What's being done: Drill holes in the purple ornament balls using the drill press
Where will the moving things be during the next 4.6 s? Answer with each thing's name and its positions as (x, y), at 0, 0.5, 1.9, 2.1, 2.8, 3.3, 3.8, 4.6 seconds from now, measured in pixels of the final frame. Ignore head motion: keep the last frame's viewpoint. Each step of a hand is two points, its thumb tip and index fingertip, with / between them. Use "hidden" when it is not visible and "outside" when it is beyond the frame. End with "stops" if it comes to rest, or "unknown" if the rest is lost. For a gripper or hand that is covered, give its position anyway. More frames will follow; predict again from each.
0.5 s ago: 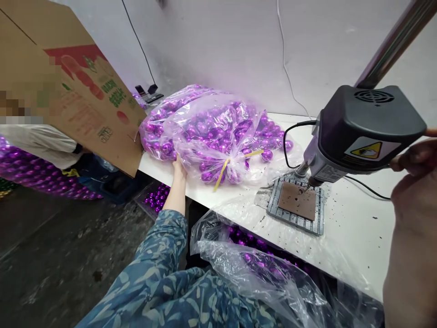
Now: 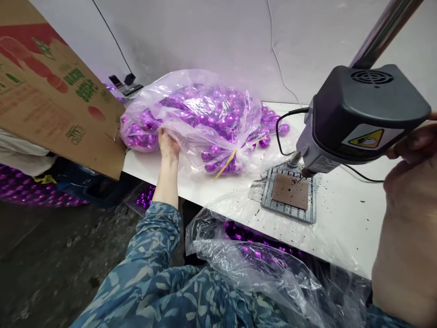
purple ornament ball: (264, 140) (264, 140) (254, 158) (262, 165) (278, 178) (286, 184) (290, 188) (291, 188)
drill press lever with red grip: hidden (413, 144) (411, 142) (411, 143) (412, 145) (414, 148) (420, 151) (396, 184)
left hand: (170, 123)/(168, 126) (164, 139)/(165, 135) (255, 165)/(258, 152) (266, 172)/(264, 156) (273, 170)/(276, 172) (287, 189)/(286, 175) (291, 197)/(291, 180) (292, 198)/(291, 181)

